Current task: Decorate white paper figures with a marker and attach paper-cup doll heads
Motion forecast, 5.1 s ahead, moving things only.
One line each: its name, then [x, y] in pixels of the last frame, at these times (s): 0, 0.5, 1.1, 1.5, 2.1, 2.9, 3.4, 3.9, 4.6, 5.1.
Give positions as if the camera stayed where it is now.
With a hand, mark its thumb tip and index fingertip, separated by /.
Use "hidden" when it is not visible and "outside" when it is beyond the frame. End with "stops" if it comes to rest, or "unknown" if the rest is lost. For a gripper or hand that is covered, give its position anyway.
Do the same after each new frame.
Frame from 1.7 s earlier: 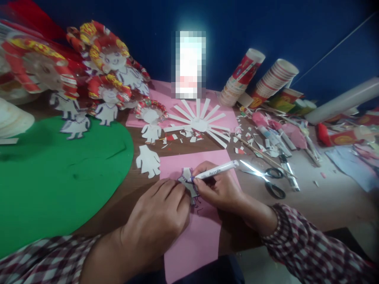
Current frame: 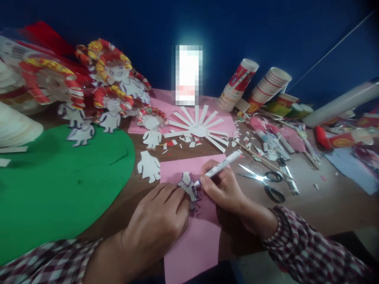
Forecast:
white acrylic marker: [219, 168] [230, 176] [223, 178] [219, 178] [220, 171] [228, 170] hidden hidden [234, 162] [234, 159]
outlined white paper figure: [188, 188] [186, 192] [187, 198] stops
paper-cup doll head with red rim: [151, 120] [151, 120] [151, 120] [151, 120] [151, 120] [151, 120] [151, 120] [150, 121] [149, 122] [178, 152]
plain white paper figure: [152, 139] [152, 139] [152, 139] [152, 139] [152, 139] [155, 138] [203, 147] [208, 152] stops
left hand: [185, 206]/[187, 201] [176, 186]/[177, 183] [169, 186]/[163, 189] [169, 186]/[164, 186] [148, 162]/[146, 165] [154, 138]/[147, 136] [198, 145]/[195, 138] [170, 121]/[167, 118] [149, 120]/[143, 117] [167, 162]/[172, 148]
right hand: [200, 178]/[203, 181] [207, 167]/[201, 163] [208, 165]/[200, 162] [208, 168]/[199, 161] [224, 162]/[211, 145] [230, 152]/[221, 149] [235, 148]/[228, 147] [235, 150]/[229, 149] [237, 147]/[233, 144] [233, 160]/[230, 145]

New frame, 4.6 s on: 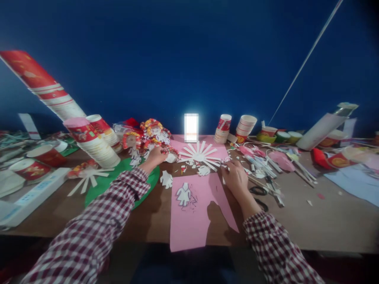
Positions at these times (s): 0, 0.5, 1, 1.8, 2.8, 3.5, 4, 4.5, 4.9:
paper-cup doll head with red rim: [169, 155] [180, 168] [192, 205] [186, 214] [185, 209] [185, 208] [181, 207] stops
white and blue glue tube: hidden hidden hidden hidden hidden hidden [202, 233] [212, 260] [230, 244]
left hand: [169, 153]/[166, 151] [174, 172]/[178, 166] [183, 205]/[189, 205] [181, 206]/[186, 206] [180, 223]/[185, 213] [181, 228]/[186, 210] [195, 246]/[198, 217] [176, 248]/[166, 247] [168, 172]/[167, 168]
right hand: [224, 167]/[222, 165] [214, 173]/[213, 164] [206, 205]/[199, 201] [198, 217]/[195, 215] [231, 192]/[228, 189] [251, 159]/[254, 157] [204, 234]/[207, 228] [216, 263]/[218, 259] [232, 251]/[224, 236]

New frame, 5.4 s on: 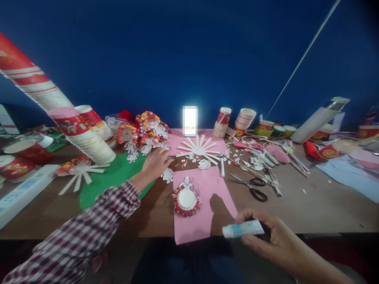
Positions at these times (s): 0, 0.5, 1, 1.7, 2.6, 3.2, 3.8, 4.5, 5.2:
white and blue glue tube: [243, 229] [218, 193] [196, 187] [195, 189] stops
left hand: [172, 159]/[173, 154] [190, 213]/[193, 205] [192, 211]/[191, 207] [191, 209]/[192, 204] stops
right hand: [242, 235]/[236, 228] [216, 195]/[217, 193] [194, 192]/[192, 188] [192, 194]/[191, 190] stops

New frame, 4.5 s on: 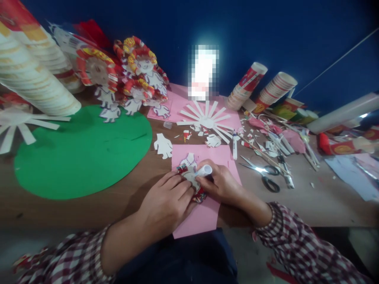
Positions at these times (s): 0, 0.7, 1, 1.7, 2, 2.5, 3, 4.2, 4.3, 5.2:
white and blue glue tube: [203, 171] [202, 172] [202, 170] [243, 156] [218, 153] [208, 144] [198, 145] [194, 145] stops
left hand: [197, 198]/[196, 190] [197, 198]/[197, 190] [197, 198]/[196, 190] [197, 201]/[198, 191] [197, 201]/[198, 186] [199, 186]/[187, 174] [198, 185]/[187, 173] [200, 188]/[187, 173] stops
right hand: [197, 177]/[197, 172] [197, 178]/[196, 173] [197, 177]/[197, 171] [230, 158]/[229, 151] [207, 157]/[205, 149] [199, 149]/[200, 149] [193, 151]/[195, 151] [192, 151]/[192, 150] stops

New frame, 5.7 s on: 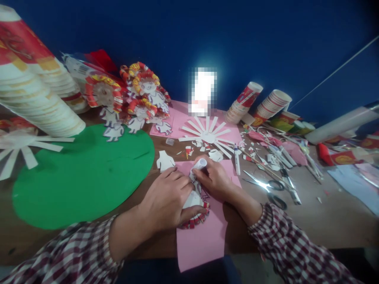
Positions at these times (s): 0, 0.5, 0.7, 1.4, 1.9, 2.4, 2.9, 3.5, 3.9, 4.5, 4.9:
outlined white paper figure: [195, 184] [194, 183] [194, 183] [194, 183] [194, 183] [194, 183] [194, 183] [194, 183] [196, 180] [199, 177] [199, 176]
paper-cup doll head with red rim: [193, 207] [192, 206] [192, 206] [191, 206] [189, 203] [184, 209] [175, 196] [158, 179] [174, 173] [193, 165] [195, 161]
white and blue glue tube: [200, 165] [210, 156] [223, 157] [258, 165] [255, 170] stops
left hand: [206, 210]/[192, 192] [202, 204]/[195, 189] [202, 206]/[199, 184] [176, 226]/[193, 203] [179, 211]/[189, 193] [181, 196]/[188, 203] [182, 198]/[174, 180] [167, 181]/[162, 166] unknown
right hand: [195, 169]/[194, 167] [205, 161]/[205, 156] [220, 160]/[221, 153] [257, 168]/[260, 167] [227, 189]/[223, 174] [198, 198]/[195, 177] [198, 179]/[196, 173] [199, 182]/[204, 181] [200, 175]/[199, 177] [205, 173]/[204, 174] [206, 171]/[206, 172]

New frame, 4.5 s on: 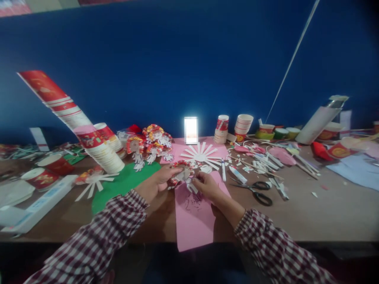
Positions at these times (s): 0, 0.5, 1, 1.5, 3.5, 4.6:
paper-cup doll head with red rim: [181, 174] [184, 173] [183, 173] [182, 172] [158, 174] [186, 169]
left hand: [188, 170]/[186, 170] [189, 168]/[187, 170] [188, 168]/[186, 169] [186, 165]/[185, 164] [160, 177]/[158, 171] [186, 170]/[182, 169]

